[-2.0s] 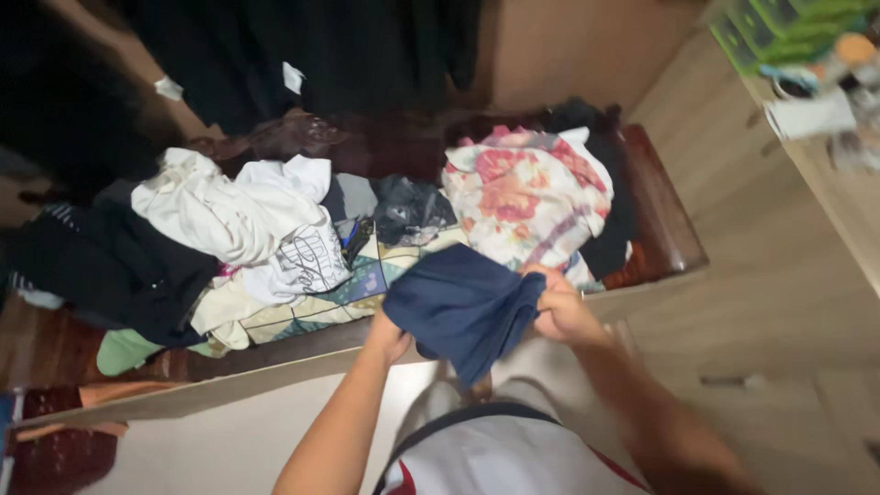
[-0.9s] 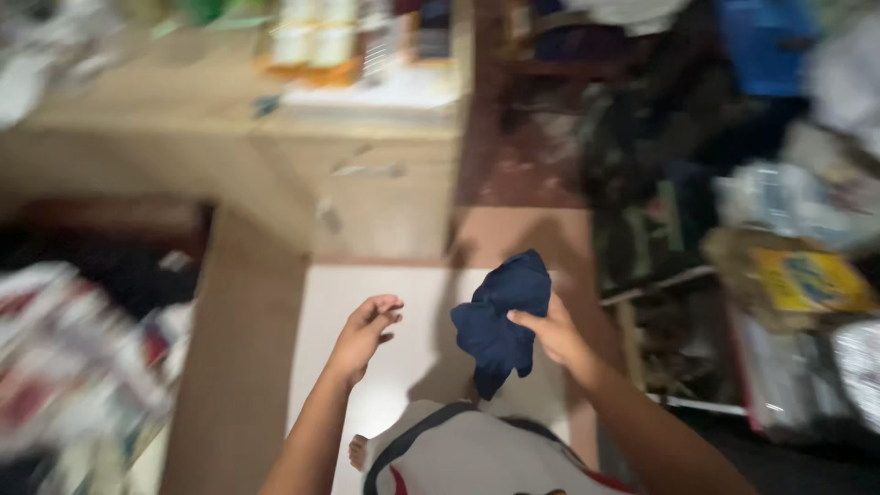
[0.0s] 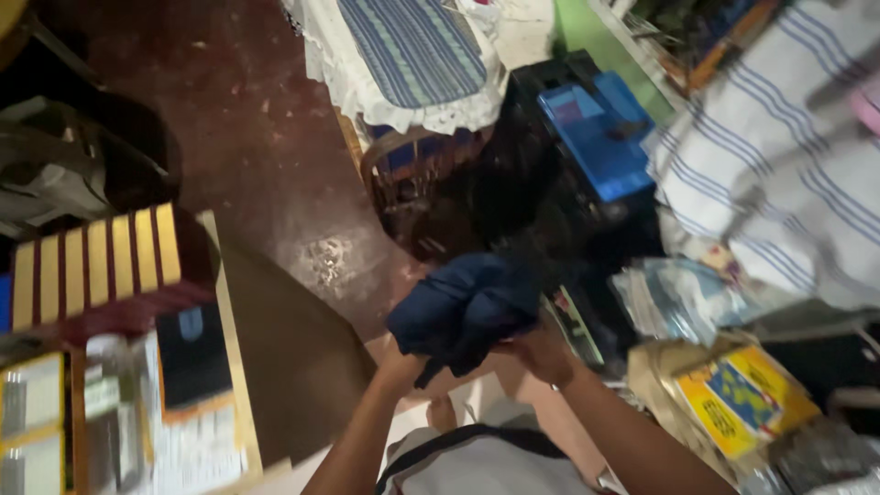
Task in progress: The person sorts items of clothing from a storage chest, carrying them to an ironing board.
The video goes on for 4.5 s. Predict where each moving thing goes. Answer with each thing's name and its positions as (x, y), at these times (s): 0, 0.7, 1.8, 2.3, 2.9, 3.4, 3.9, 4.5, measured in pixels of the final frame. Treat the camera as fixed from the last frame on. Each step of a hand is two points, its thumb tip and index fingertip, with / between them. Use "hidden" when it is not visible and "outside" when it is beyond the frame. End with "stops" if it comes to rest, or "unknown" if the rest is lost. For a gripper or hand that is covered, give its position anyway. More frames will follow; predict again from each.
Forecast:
navy blue garment: (463, 313) (428, 154) outside outside hidden hidden hidden hidden
left hand: (434, 336)/(434, 314) (414, 141)/(410, 133) (362, 25)/(360, 13) (328, 96)/(316, 89) (379, 310)/(358, 319) outside outside outside
right hand: (512, 327)/(505, 296) (496, 115)/(486, 109) outside (407, 62)/(400, 64) (347, 222)/(334, 233) (385, 463)/(376, 477) outside outside

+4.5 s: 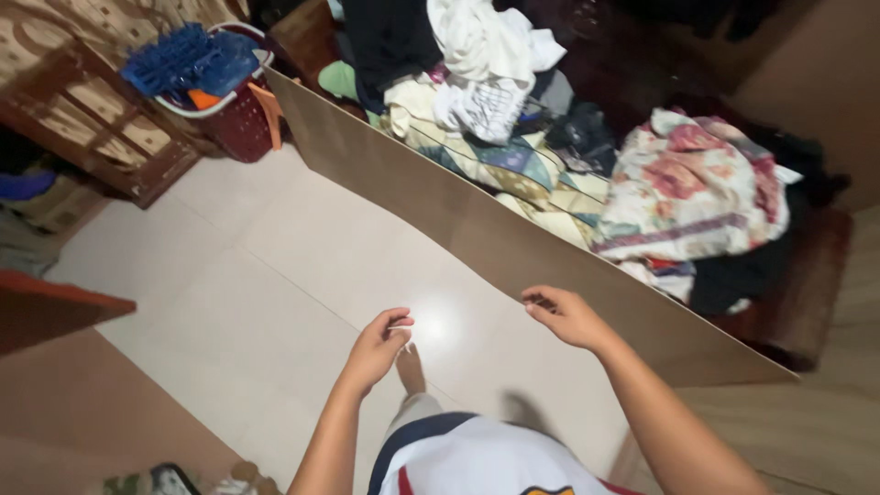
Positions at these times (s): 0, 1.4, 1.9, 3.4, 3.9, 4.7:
black garment: (389, 41) (389, 41) (389, 41) (442, 48) (449, 15) (519, 31)
left hand: (404, 334)/(407, 316) (371, 87)/(380, 83) (356, 46)/(362, 48) (374, 42)/(383, 34) outside outside/(383, 14)
right hand: (529, 313)/(526, 302) (440, 94)/(441, 92) (409, 58)/(409, 52) (448, 14)/(449, 23) outside (509, 3)/(539, 2)

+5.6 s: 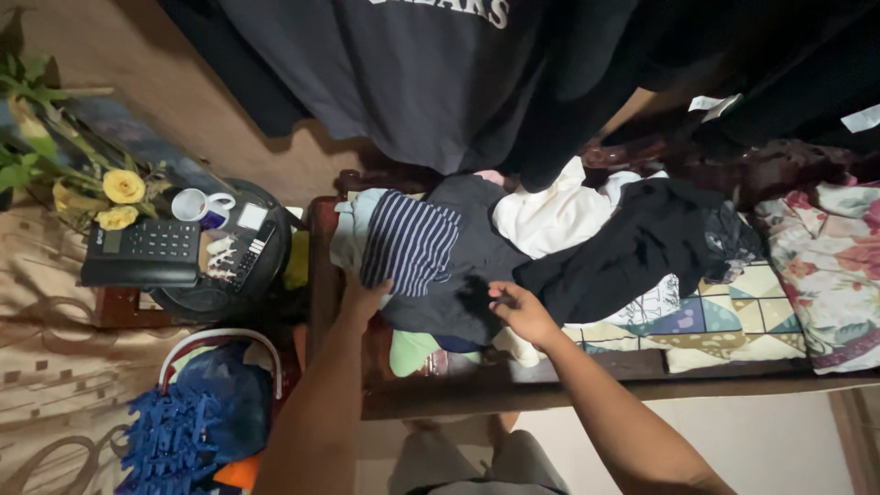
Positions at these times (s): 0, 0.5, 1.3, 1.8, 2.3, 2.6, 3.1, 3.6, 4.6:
navy and white striped garment: (410, 242) (386, 224) (373, 232) (373, 232) (373, 232) (373, 232) (373, 232) (373, 232) hidden
dark gray shorts: (470, 258) (470, 258) (454, 263) (463, 256) (476, 307) (483, 321) (539, 399) outside outside
left hand: (390, 283)/(351, 262) (363, 253)/(345, 230) (416, 337)/(409, 323) (481, 288)/(456, 266) (418, 280)/(444, 277) (434, 319)/(457, 301) (491, 388)/(464, 384) outside/(521, 476) outside
right hand: (493, 308)/(489, 287) (486, 295)/(485, 278) (500, 255)/(506, 257) (488, 260)/(487, 260) (534, 325)/(547, 259) (548, 332)/(531, 297) (561, 409)/(547, 387) outside/(560, 486) outside

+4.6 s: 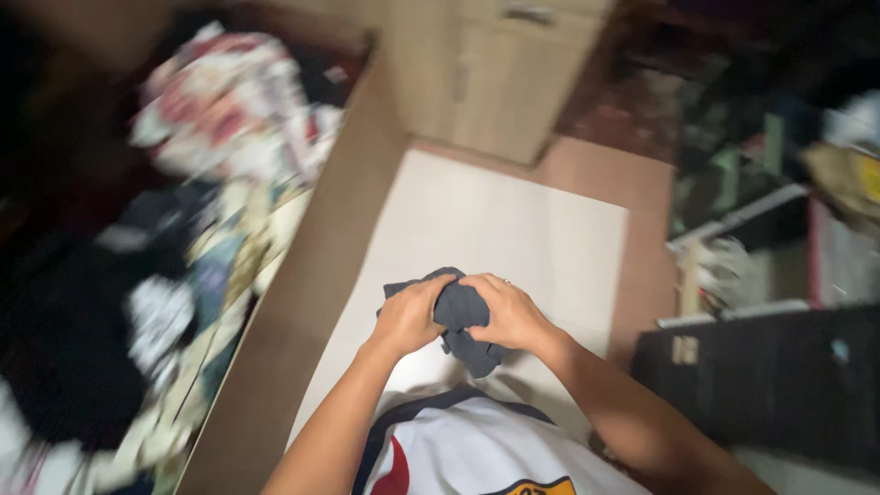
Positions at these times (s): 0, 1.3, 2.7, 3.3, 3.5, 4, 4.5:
dark gray shorts: (457, 319) (722, 31) outside outside outside hidden hidden
left hand: (445, 325)/(451, 279) (709, 5)/outside outside outside outside outside (715, 63)/(693, 75)
right hand: (470, 331)/(462, 282) (761, 37)/(777, 0) outside outside outside outside (665, 34)/(653, 42)

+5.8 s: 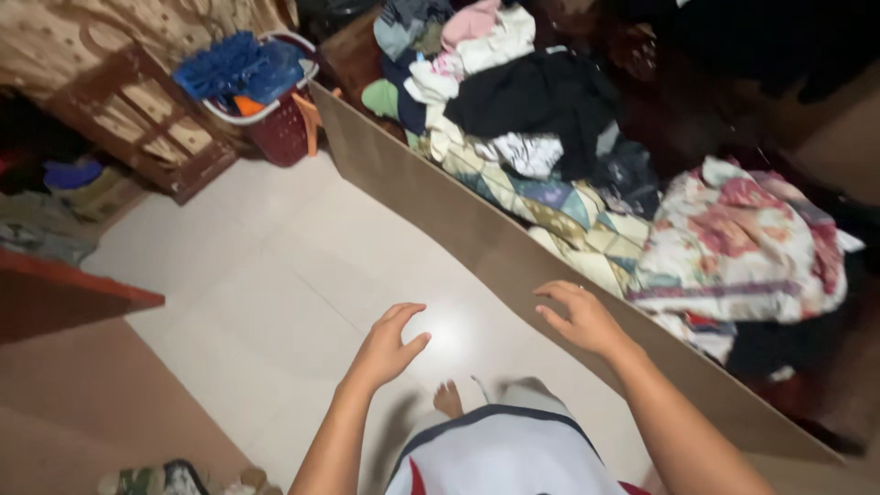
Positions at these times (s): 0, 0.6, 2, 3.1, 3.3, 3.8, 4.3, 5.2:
black garment: (536, 99) (536, 99) (562, 95) (618, 183) stops
cream white garment: (498, 39) (498, 39) (498, 39) (495, 71) (486, 76) (480, 34) stops
white T-shirt with black print: (529, 151) (529, 151) (529, 151) (548, 78) (548, 75) (550, 102) (588, 136) (616, 122)
dark slate blue shorts: hidden hidden hidden hidden hidden outside outside (570, 52)
left hand: (427, 337)/(423, 310) (405, 164)/(401, 142) (488, 97)/(495, 87) (498, 96)/(501, 102) (466, 60)/(456, 53) (473, 73)/(464, 39) (495, 105)/(501, 92) (516, 124)/(522, 121)
right hand: (541, 310)/(538, 294) (494, 162)/(493, 148) (526, 98)/(521, 87) (535, 118)/(546, 88) (542, 119)/(543, 87) (555, 135)/(556, 134) (637, 183)/(648, 182) (547, 146)/(555, 138)

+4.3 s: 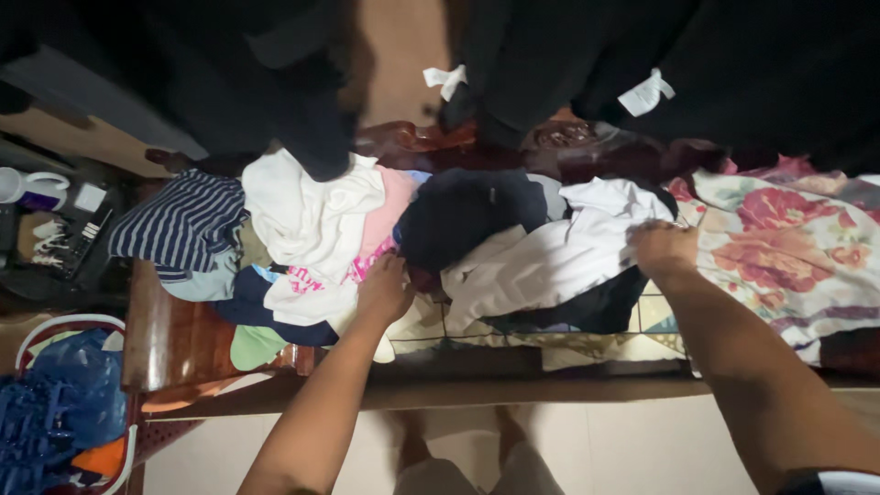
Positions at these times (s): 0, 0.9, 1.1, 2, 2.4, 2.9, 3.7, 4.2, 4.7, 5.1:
white T-shirt with black print: (550, 254) (589, 244) (589, 244) (589, 244) (589, 244) (589, 244) (589, 244) hidden hidden hidden
dark slate blue shorts: (467, 213) (477, 209) (505, 216) (483, 290) (549, 407) outside outside outside outside outside
left hand: (410, 285)/(400, 257) (435, 254)/(434, 237) (482, 263)/(490, 255) (391, 238)/(393, 236) (381, 293)/(389, 296) (500, 482)/(503, 468) outside outside outside outside
right hand: (630, 254)/(637, 238) (511, 294)/(509, 272) (505, 298)/(521, 250) (548, 229)/(527, 217) (590, 255)/(565, 243) (511, 456)/(510, 421) outside outside outside outside

